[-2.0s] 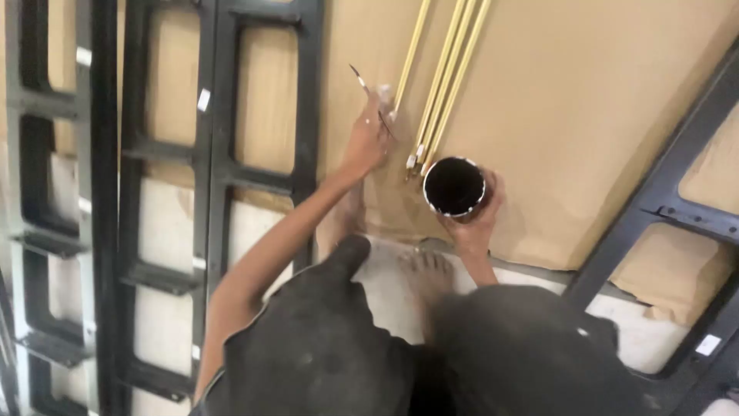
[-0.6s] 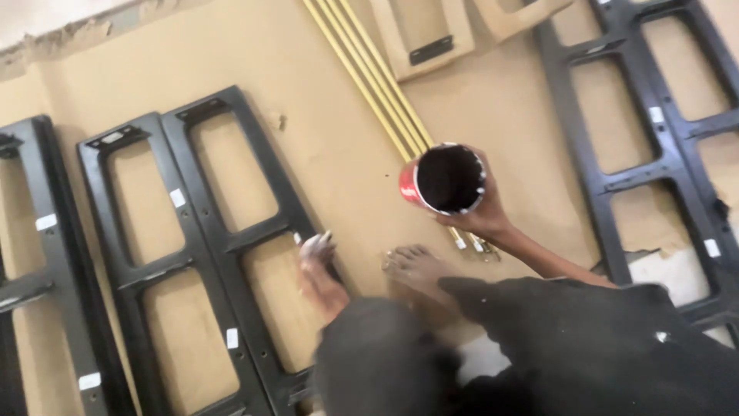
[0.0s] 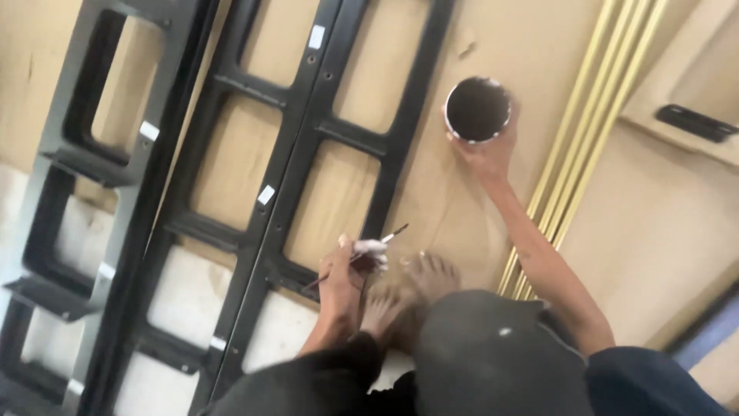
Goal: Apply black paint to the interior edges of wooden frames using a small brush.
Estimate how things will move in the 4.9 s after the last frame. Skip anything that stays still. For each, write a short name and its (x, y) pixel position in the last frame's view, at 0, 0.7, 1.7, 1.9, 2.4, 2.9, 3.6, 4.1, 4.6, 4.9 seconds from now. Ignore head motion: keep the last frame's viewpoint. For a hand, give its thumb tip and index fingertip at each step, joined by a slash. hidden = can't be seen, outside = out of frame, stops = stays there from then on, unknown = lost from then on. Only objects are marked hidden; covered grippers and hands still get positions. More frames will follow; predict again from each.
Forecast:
red cup of black paint: (478, 110) (476, 99) (476, 102) (474, 102) (477, 99) (477, 98) (489, 117) stops
small maroon paintbrush: (356, 257) (439, 83) (469, 86) (453, 66) (408, 75) (426, 90) (277, 82) (285, 79) (300, 73) (302, 68)
left hand: (340, 240)/(371, 246) (454, 79)/(454, 71) (467, 88)/(467, 81) (466, 74)/(468, 66) (423, 78)/(417, 76) (437, 94)/(441, 78) (290, 73)/(288, 69) (301, 71)/(296, 62) (311, 68)/(310, 54) (311, 64)/(307, 55)
right hand: (448, 132)/(498, 95) (447, 120)/(496, 79) (450, 123)/(496, 82) (449, 123)/(496, 82) (453, 122)/(498, 81) (452, 118)/(499, 79) (464, 151)/(511, 116) (466, 158)/(513, 120) (463, 153)/(506, 113) (465, 154)/(511, 116)

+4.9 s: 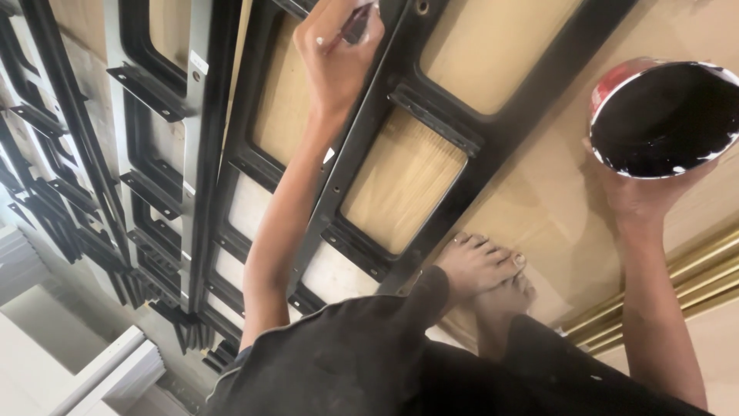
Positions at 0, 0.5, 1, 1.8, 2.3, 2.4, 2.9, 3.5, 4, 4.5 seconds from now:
red cup of black paint: (663, 118) (662, 117) (661, 112) (520, 174) (447, 173) (429, 194) (730, 99) (633, 148) (546, 218) (553, 188)
small maroon paintbrush: (357, 20) hidden hidden (258, 148) (278, 193) (258, 225) (307, 222) (437, 212) (499, 235) (434, 180)
right hand: (591, 157)/(708, 130) (588, 154)/(704, 124) (592, 153)/(702, 115) (517, 202)/(556, 127) (459, 220)/(455, 125) (444, 223)/(448, 131) (635, 120)/outside (572, 169)/(695, 118) (512, 219)/(584, 182) (518, 202)/(594, 150)

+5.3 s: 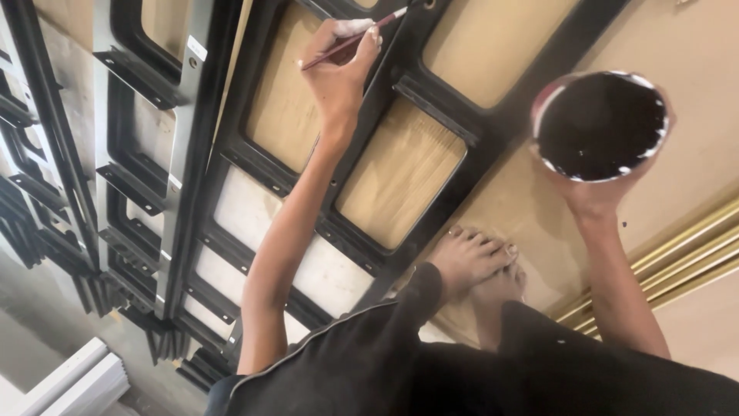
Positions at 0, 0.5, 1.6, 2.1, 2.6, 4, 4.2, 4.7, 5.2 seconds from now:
red cup of black paint: (599, 126) (639, 136) (629, 136) (628, 135) (627, 134) (632, 129) (645, 107) (453, 148) (409, 175)
small maroon paintbrush: (357, 37) (363, 33) (423, 14) (407, 7) hidden (342, 107) (376, 201) (348, 322) (326, 340)
left hand: (372, 32)/(367, 28) (383, 26)/(379, 23) (416, 33)/(419, 28) (418, 17)/(418, 1) (419, 8)/(407, 2) (492, 265)/(513, 254) (381, 202)/(379, 199) (336, 329)/(337, 327) (326, 342)/(324, 341)
right hand: (539, 163)/(647, 114) (570, 163)/(675, 141) (565, 158)/(684, 115) (566, 159)/(685, 113) (563, 159)/(683, 104) (566, 153)/(679, 122) (591, 148)/(697, 125) (412, 195)/(477, 115) (383, 215)/(405, 157)

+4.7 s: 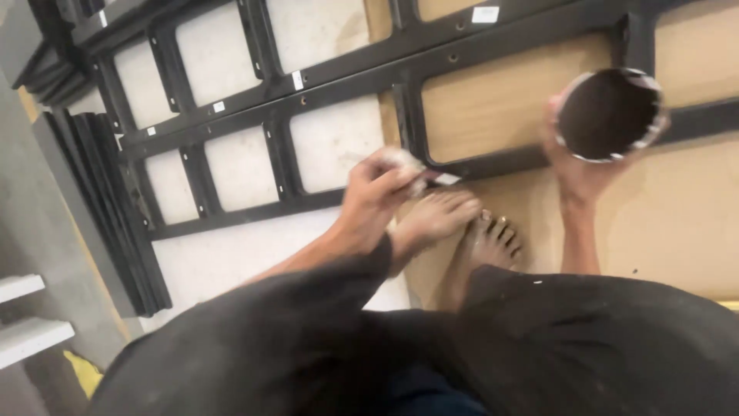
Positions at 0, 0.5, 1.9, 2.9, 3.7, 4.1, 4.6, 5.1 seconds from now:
red cup of black paint: (607, 114) (556, 103) (544, 112) stops
small maroon paintbrush: (425, 174) (349, 183) (485, 75) (393, 40) (407, 30) (418, 14) (434, 20) (429, 37)
left hand: (408, 171)/(407, 171) (349, 184)/(345, 183) (483, 102)/(488, 82) (404, 43)/(405, 34) (418, 32)/(417, 19) (428, 13)/outside (443, 17)/(447, 1) (428, 41)/(440, 24)
right hand: (550, 121)/(665, 101) (506, 117)/(585, 82) (470, 218)/(484, 207) (472, 206)/(484, 199) (478, 210)/(489, 204) (477, 212)/(489, 207) stops

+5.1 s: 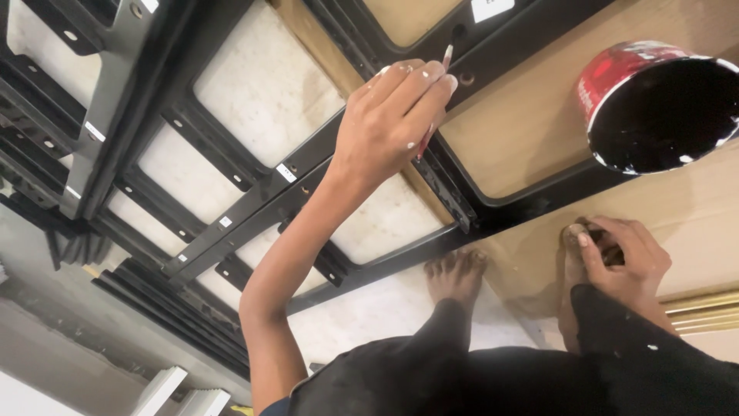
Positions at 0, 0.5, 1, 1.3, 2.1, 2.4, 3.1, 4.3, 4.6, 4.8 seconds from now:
small maroon paintbrush: (436, 98) (446, 84) (443, 48) (478, 60) (471, 79) (621, 136) (505, 153) (415, 130) (417, 129) (442, 135)
left hand: (434, 98)/(447, 78) (443, 68)/(454, 55) (444, 44)/(450, 26) (468, 51)/(475, 32) (495, 62)/(506, 34) (625, 118)/(650, 99) (524, 172)/(532, 153) (427, 126)/(421, 116) (429, 122)/(426, 112) (440, 130)/(447, 120)

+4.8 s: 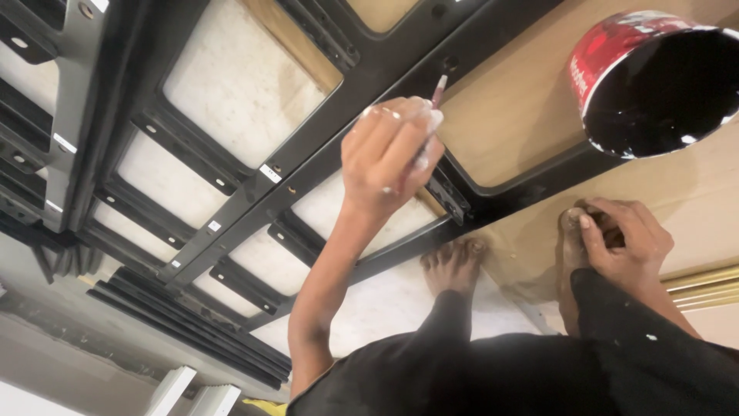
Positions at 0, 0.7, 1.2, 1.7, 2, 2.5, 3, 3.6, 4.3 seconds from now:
red cup of black paint: (655, 83) (655, 83) (655, 83) (655, 83) (655, 83) (655, 83) (655, 83) (550, 156) (342, 255)
small maroon paintbrush: (425, 129) (436, 125) (408, 77) (439, 93) (440, 81) (453, 142) (330, 274) outside (243, 345)
left hand: (423, 123)/(428, 113) (438, 123)/(444, 108) (421, 80)/(425, 61) (431, 77)/(441, 70) (446, 73)/(451, 62) (441, 117)/(453, 102) (322, 285)/(311, 280) outside (246, 345)/(244, 344)
right hand: (583, 214)/(594, 199) (582, 214)/(594, 204) (582, 214)/(592, 203) (582, 215)/(591, 204) (580, 215)/(590, 205) (579, 215)/(591, 205) (594, 184)/outside (519, 204)/(529, 168) (351, 274)/(323, 236)

